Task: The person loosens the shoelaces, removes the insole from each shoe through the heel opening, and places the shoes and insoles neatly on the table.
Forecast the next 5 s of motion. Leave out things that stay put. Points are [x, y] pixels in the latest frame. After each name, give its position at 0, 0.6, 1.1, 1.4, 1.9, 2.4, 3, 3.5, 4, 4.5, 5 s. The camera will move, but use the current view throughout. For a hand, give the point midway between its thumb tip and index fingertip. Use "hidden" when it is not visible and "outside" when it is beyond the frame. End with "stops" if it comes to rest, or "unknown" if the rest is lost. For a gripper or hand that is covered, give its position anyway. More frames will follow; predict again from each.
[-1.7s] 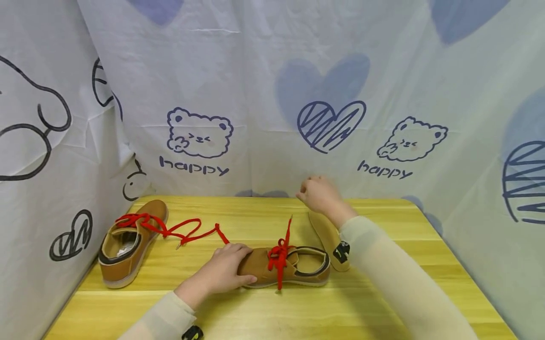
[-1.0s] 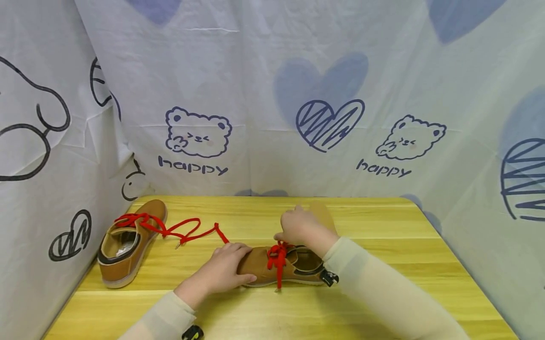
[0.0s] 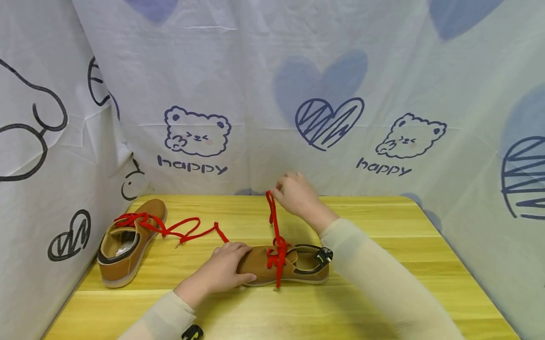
red shoelace: [278, 240] [275, 250] [275, 250] [274, 251] [272, 250] [271, 248] [276, 242] [284, 235] [273, 244] [273, 244] [269, 246]
right hand: [275, 195] [275, 230] [276, 246] [276, 254] [276, 257] [279, 246] [282, 216] [289, 168] [282, 198] [275, 219] [273, 241]

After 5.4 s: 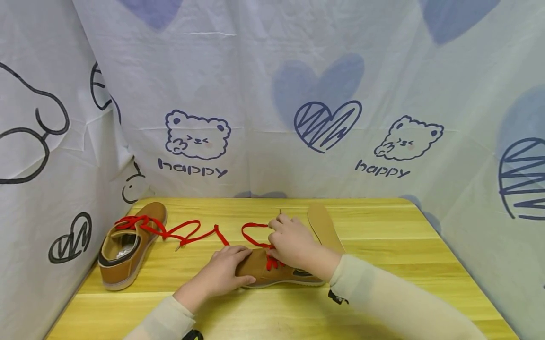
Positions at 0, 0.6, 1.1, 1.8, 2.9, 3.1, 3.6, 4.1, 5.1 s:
red shoelace: [267, 246] [271, 246] [281, 233] [281, 231] [269, 244] stops
right hand: [271, 247] [269, 222] [275, 179] [277, 168] [276, 210] [279, 220] [279, 242] [279, 244] [279, 248]

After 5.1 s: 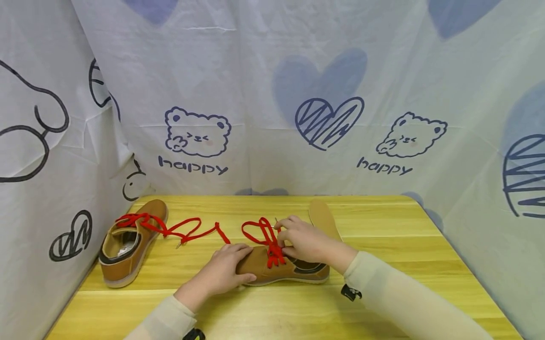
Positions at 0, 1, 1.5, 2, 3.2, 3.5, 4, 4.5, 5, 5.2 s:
red shoelace: [271, 242] [276, 237] [275, 238] [277, 236] [280, 238] [281, 237] [288, 228] [298, 216] [298, 237] [298, 237]
right hand: [280, 246] [289, 224] [284, 227] [287, 223] [294, 220] [292, 212] [298, 187] [319, 160] [331, 170] [320, 183]

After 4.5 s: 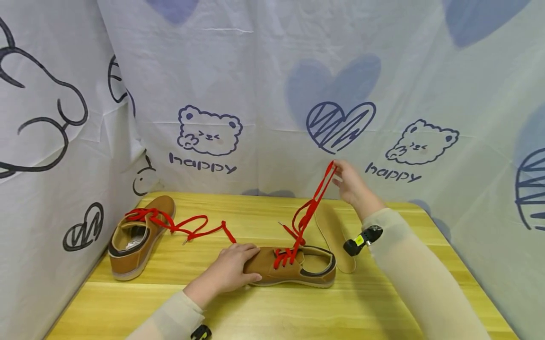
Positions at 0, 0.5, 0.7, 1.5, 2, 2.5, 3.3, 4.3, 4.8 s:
red shoelace: [306, 218] [304, 240] [304, 240] [303, 239] [301, 241] [301, 241] [304, 230] [298, 237] [298, 237]
right hand: [328, 163] [339, 174] [328, 186] [307, 212] [304, 226] [306, 221] [301, 182] [302, 212] [308, 224]

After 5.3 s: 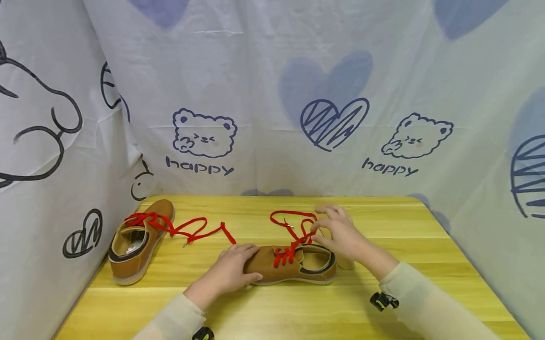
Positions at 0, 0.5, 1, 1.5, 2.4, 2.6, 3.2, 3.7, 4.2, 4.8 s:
tan leather shoe with red laces: [290, 265] [289, 265] [289, 265] [287, 262] [288, 258] [288, 258] [286, 258] [284, 257] stops
left hand: [260, 255] [260, 256] [260, 255] [258, 247] [256, 238] [255, 242] [260, 229] [266, 218] [270, 236] [271, 235]
right hand: [308, 232] [310, 241] [311, 243] [312, 246] [304, 241] [303, 242] [300, 248] [294, 251] [292, 248] [290, 248]

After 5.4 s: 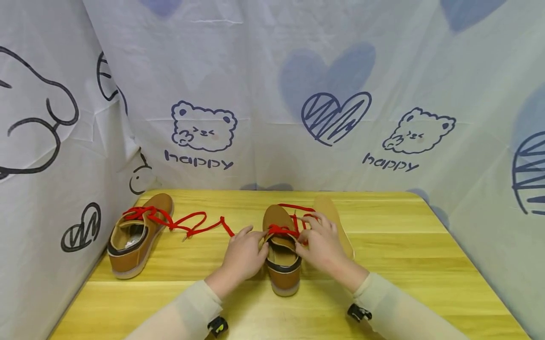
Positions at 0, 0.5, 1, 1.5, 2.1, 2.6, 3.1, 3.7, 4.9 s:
left hand: [267, 234] [260, 237] [266, 233] [261, 234] [252, 236] [258, 235] [262, 234] [261, 210] [267, 212]
right hand: [296, 242] [302, 242] [293, 239] [294, 231] [305, 232] [302, 231] [295, 232] [296, 236] [297, 242]

